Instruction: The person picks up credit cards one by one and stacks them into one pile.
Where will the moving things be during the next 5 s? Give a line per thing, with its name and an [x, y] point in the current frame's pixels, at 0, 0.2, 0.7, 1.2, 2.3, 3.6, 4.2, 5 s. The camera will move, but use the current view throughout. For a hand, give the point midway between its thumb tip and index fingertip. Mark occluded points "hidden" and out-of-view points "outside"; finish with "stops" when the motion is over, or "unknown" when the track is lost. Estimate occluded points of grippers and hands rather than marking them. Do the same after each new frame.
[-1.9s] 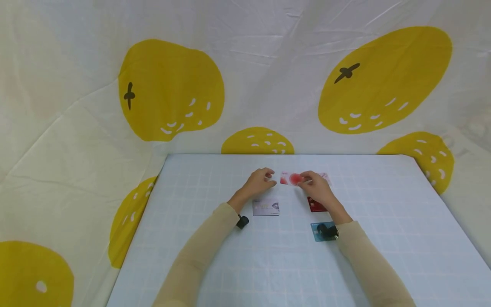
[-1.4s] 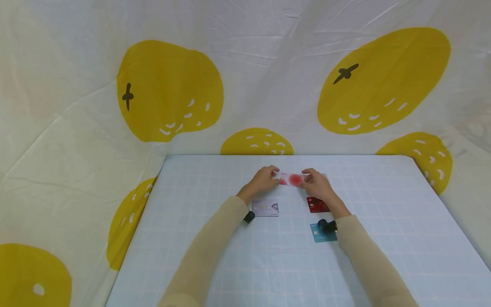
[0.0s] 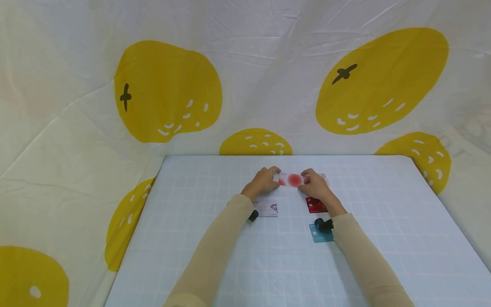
white card with red circle: [290, 180] [290, 180] [291, 179] [289, 178] [267, 193] [264, 207] stops
left hand: [280, 178] [280, 178] [279, 177] [279, 177] [255, 193] [249, 207] [251, 207] [252, 203]
right hand: [301, 181] [301, 181] [301, 179] [301, 177] [281, 190] [277, 205] stops

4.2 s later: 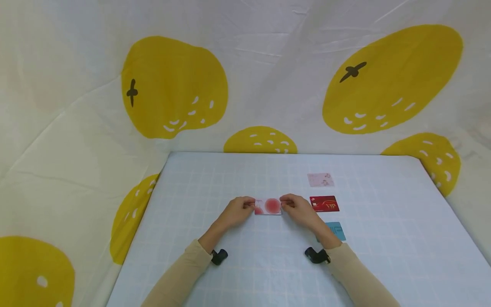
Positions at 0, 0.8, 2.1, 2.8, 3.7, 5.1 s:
pale pink floral card: [321, 180] [321, 180] [321, 180] [321, 178] [322, 178] [286, 186]
left hand: [254, 206] [256, 202] [308, 178] [311, 180] [310, 180] [271, 183]
right hand: [280, 204] [284, 203] [327, 176] [330, 178] [332, 177] [297, 183]

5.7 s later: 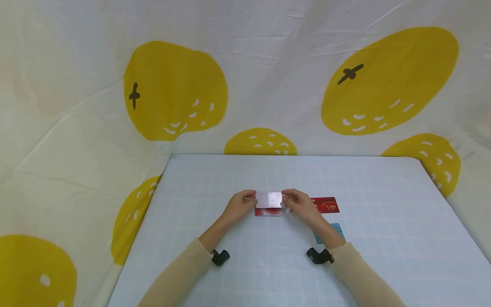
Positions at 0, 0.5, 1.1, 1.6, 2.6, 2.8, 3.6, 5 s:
left hand: [256, 198] [255, 204] [256, 205] [255, 205] [276, 199] [290, 199] [317, 204] [316, 208]
right hand: [282, 197] [281, 203] [280, 205] [280, 205] [291, 200] [301, 197] [332, 195] [335, 204]

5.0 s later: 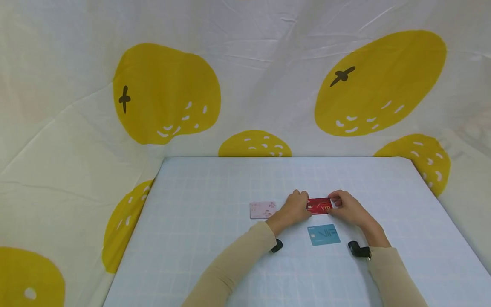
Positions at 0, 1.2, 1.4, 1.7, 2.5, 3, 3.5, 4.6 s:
dark red VIP card: [320, 206] [317, 204] [314, 203] [305, 201] [268, 203] [261, 207] stops
left hand: [310, 210] [309, 203] [305, 199] [295, 197] [257, 197] [250, 202] stops
right hand: [330, 205] [331, 198] [330, 197] [321, 195] [284, 196] [277, 200] [275, 203] [274, 204]

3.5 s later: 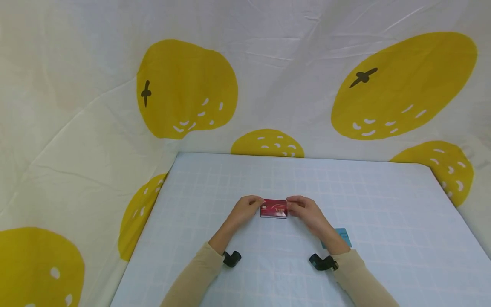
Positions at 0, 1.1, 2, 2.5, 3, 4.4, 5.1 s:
left hand: [262, 201] [262, 204] [282, 210] [307, 222] [325, 236] [326, 241] [326, 240]
right hand: [287, 203] [286, 204] [308, 209] [327, 215] [341, 226] [347, 239] [345, 232]

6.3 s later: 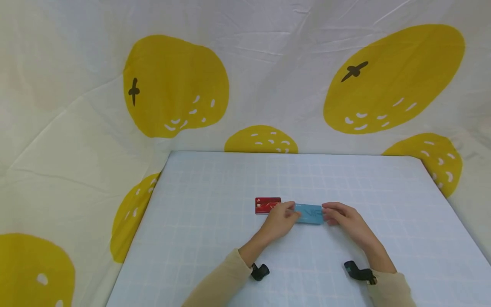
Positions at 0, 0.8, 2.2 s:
light blue VIP card: [308, 214] [277, 201] [268, 206]
left hand: [299, 210] [263, 195] [257, 199]
right hand: [325, 210] [293, 196] [281, 203]

